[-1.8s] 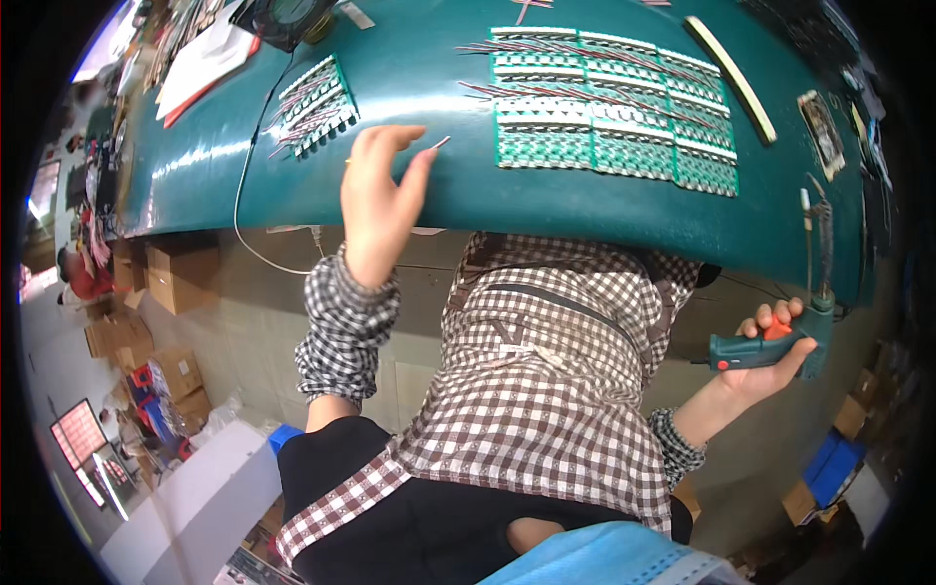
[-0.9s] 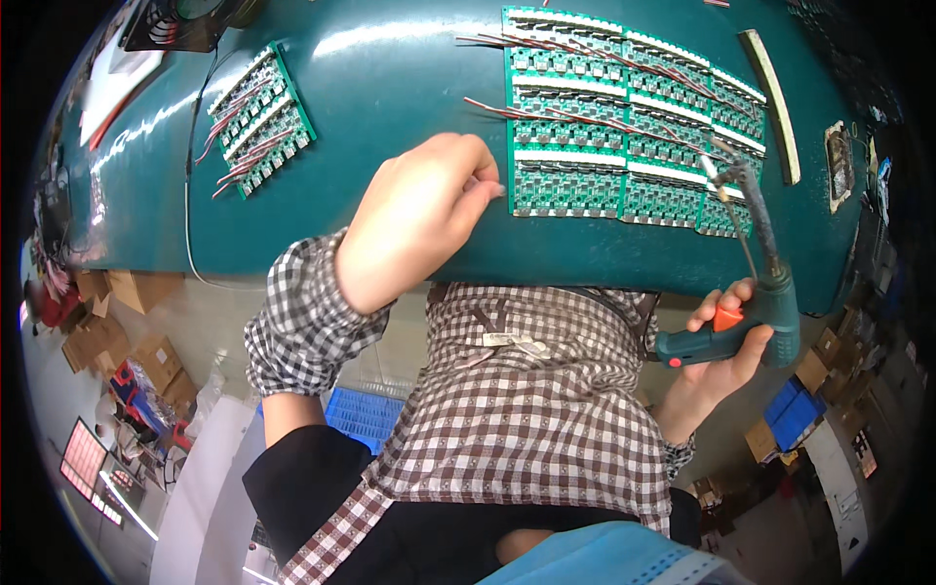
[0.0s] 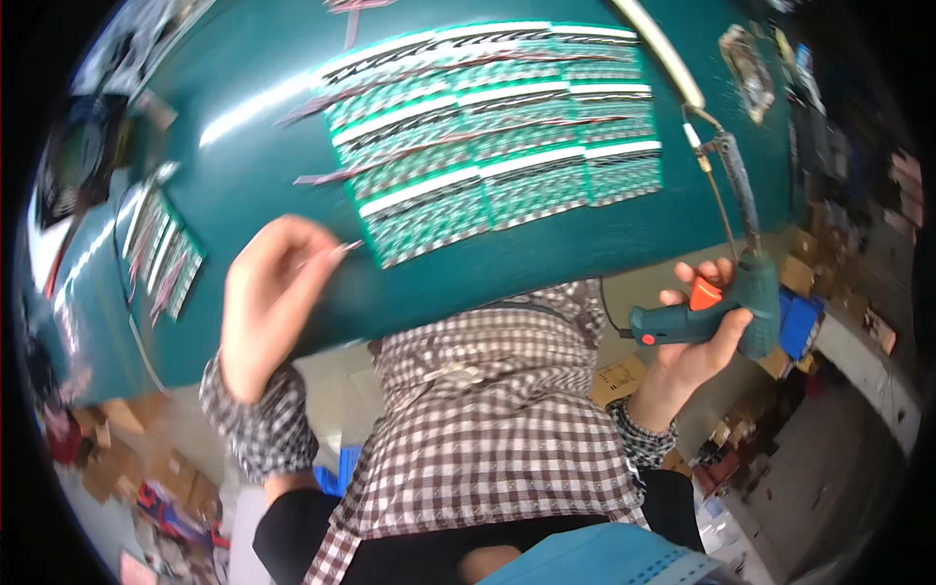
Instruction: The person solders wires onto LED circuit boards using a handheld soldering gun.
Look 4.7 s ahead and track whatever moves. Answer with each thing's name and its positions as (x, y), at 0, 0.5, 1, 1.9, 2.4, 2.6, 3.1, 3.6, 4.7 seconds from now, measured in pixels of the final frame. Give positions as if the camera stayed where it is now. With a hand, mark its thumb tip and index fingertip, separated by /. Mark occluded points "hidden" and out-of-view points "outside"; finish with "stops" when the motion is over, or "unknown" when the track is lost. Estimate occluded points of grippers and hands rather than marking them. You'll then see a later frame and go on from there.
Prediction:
green soldering gun: (755, 278) (654, 260) (631, 275) (608, 274) (621, 275) (619, 273) (610, 281) (606, 287) (611, 298)
short red, white and black wire: (339, 250) (359, 218) (365, 211) (374, 208) (376, 230) (379, 202) (386, 201) (392, 204) (393, 206)
left hand: (333, 258)/(326, 255) (366, 218)/(359, 215) (380, 215)/(375, 210) (377, 211)/(372, 206) (378, 231)/(374, 229) (382, 205)/(376, 204) (391, 205)/(383, 202) stops
right hand: (749, 317)/(718, 258) (643, 328)/(624, 256) (620, 329)/(604, 267) (597, 330)/(586, 280) (612, 329)/(599, 278) (610, 328)/(596, 277) (591, 339)/(584, 309) (582, 347)/(581, 314) (568, 368)/(607, 297)

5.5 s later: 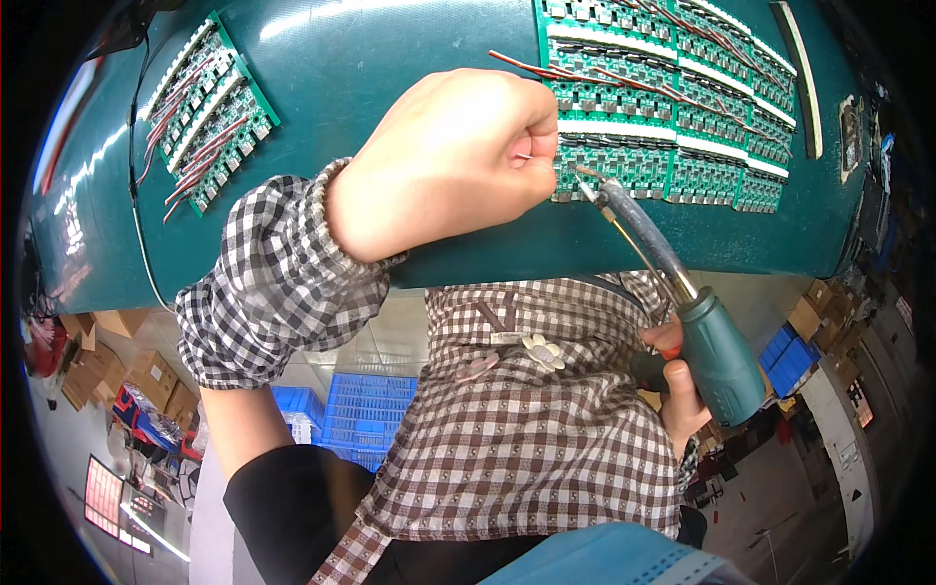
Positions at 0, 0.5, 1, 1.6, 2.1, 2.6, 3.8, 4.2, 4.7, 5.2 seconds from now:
left hand: (523, 155)/(515, 147) (527, 163)/(521, 153) (531, 159)/(531, 148) (527, 165)/(528, 155) (527, 167)/(528, 156) (525, 165)/(526, 155) (529, 166)/(530, 156) (530, 163)/(528, 153) (521, 170)/(525, 161) (530, 172)/(529, 161)
right hand: (654, 373)/(690, 305) (680, 366)/(678, 317) (654, 367)/(689, 305) (647, 373)/(682, 310) (644, 372)/(674, 315) (648, 372)/(674, 316) (640, 369)/(661, 323) (650, 373)/(670, 325) (656, 381)/(686, 313) (650, 377)/(675, 319)

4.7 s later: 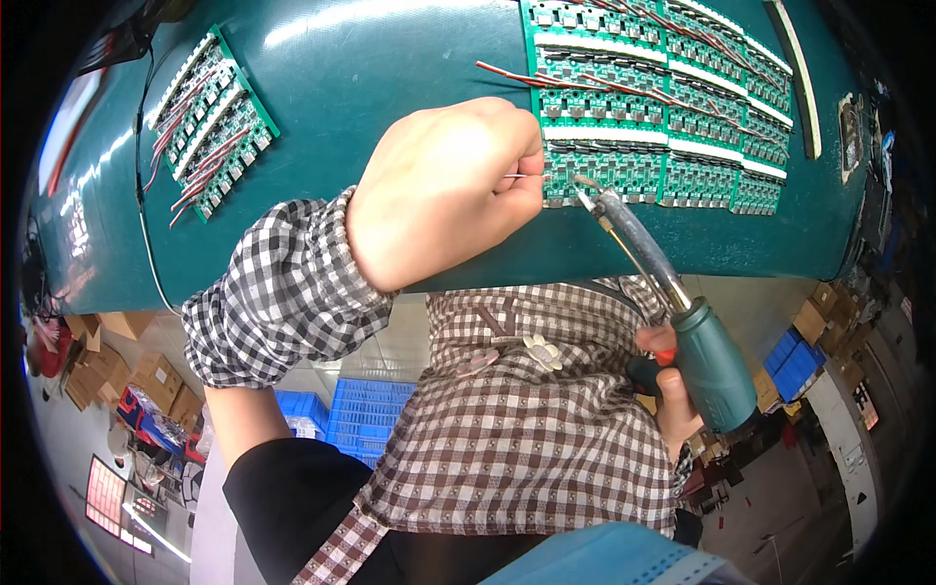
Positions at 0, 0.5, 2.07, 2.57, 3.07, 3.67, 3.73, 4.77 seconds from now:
green soldering gun: (696, 323) (692, 323) (685, 319) (687, 318) (690, 324) (730, 315) (733, 313) (774, 308)
short red, white and black wire: (519, 175) (526, 178) (528, 176) (529, 177) (526, 178) (512, 180) (508, 180) (440, 201)
left hand: (515, 176)/(519, 167) (524, 177)/(522, 167) (527, 178)/(525, 167) (529, 177)/(527, 166) (525, 178)/(523, 168) (518, 181)/(514, 172) (514, 181)/(513, 172) outside
right hand: (652, 382)/(683, 315) (646, 378)/(672, 321) (632, 374)/(657, 325) (634, 374)/(659, 325) (635, 380)/(660, 329) (702, 371)/(687, 326) (709, 368)/(693, 319) (753, 356)/(738, 298)

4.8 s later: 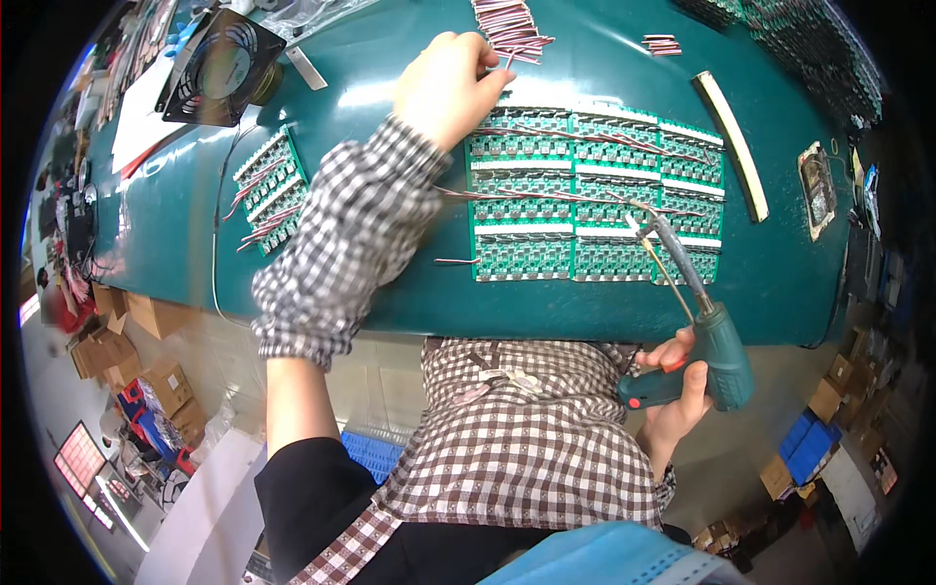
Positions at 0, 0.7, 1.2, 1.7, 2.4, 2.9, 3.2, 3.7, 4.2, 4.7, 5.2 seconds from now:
green soldering gun: (714, 328) (711, 324) (684, 336) (667, 343) (649, 344) (642, 349) stops
short red, white and black wire: (509, 61) (495, 138) (511, 230) (505, 241) stops
left hand: (500, 81)/(487, 70) (488, 145)/(483, 132) (502, 232)/(497, 224) (505, 240)/(501, 234) stops
right hand: (699, 367)/(684, 330) (703, 361)/(682, 323) (674, 372)/(666, 331) (654, 376)/(643, 346) (622, 387)/(626, 359) (600, 391)/(621, 357) (599, 390)/(619, 361) (599, 389)/(618, 363) (592, 391)/(612, 370) unknown

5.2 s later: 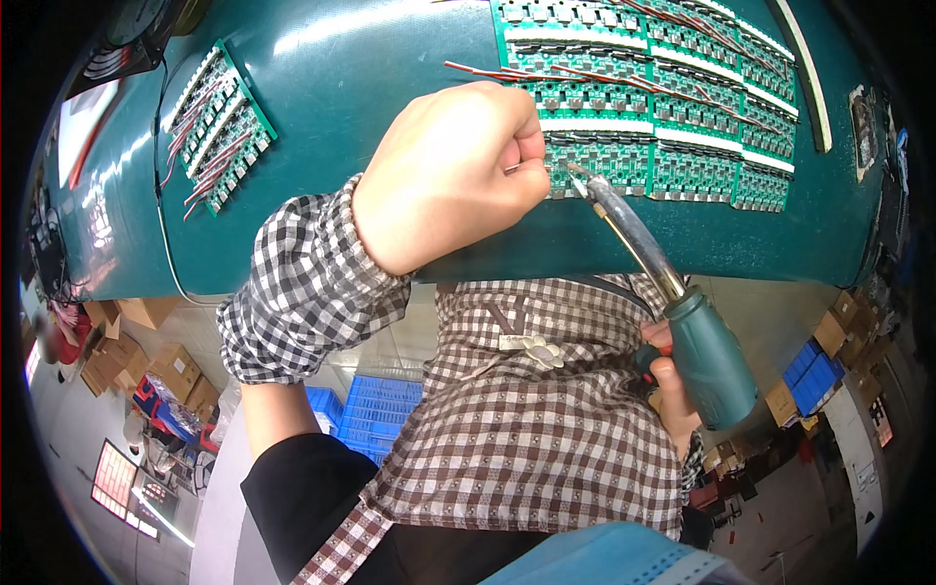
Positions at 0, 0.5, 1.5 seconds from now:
green soldering gun: (692, 314) (881, 402) (799, 340)
short red, white and black wire: (521, 159) (482, 168) (497, 174)
left hand: (521, 163)/(514, 150) (495, 176)/(485, 165) (513, 169)/(505, 163)
right hand: (634, 363)/(657, 328) (855, 398)/(860, 364) (792, 373)/(769, 326)

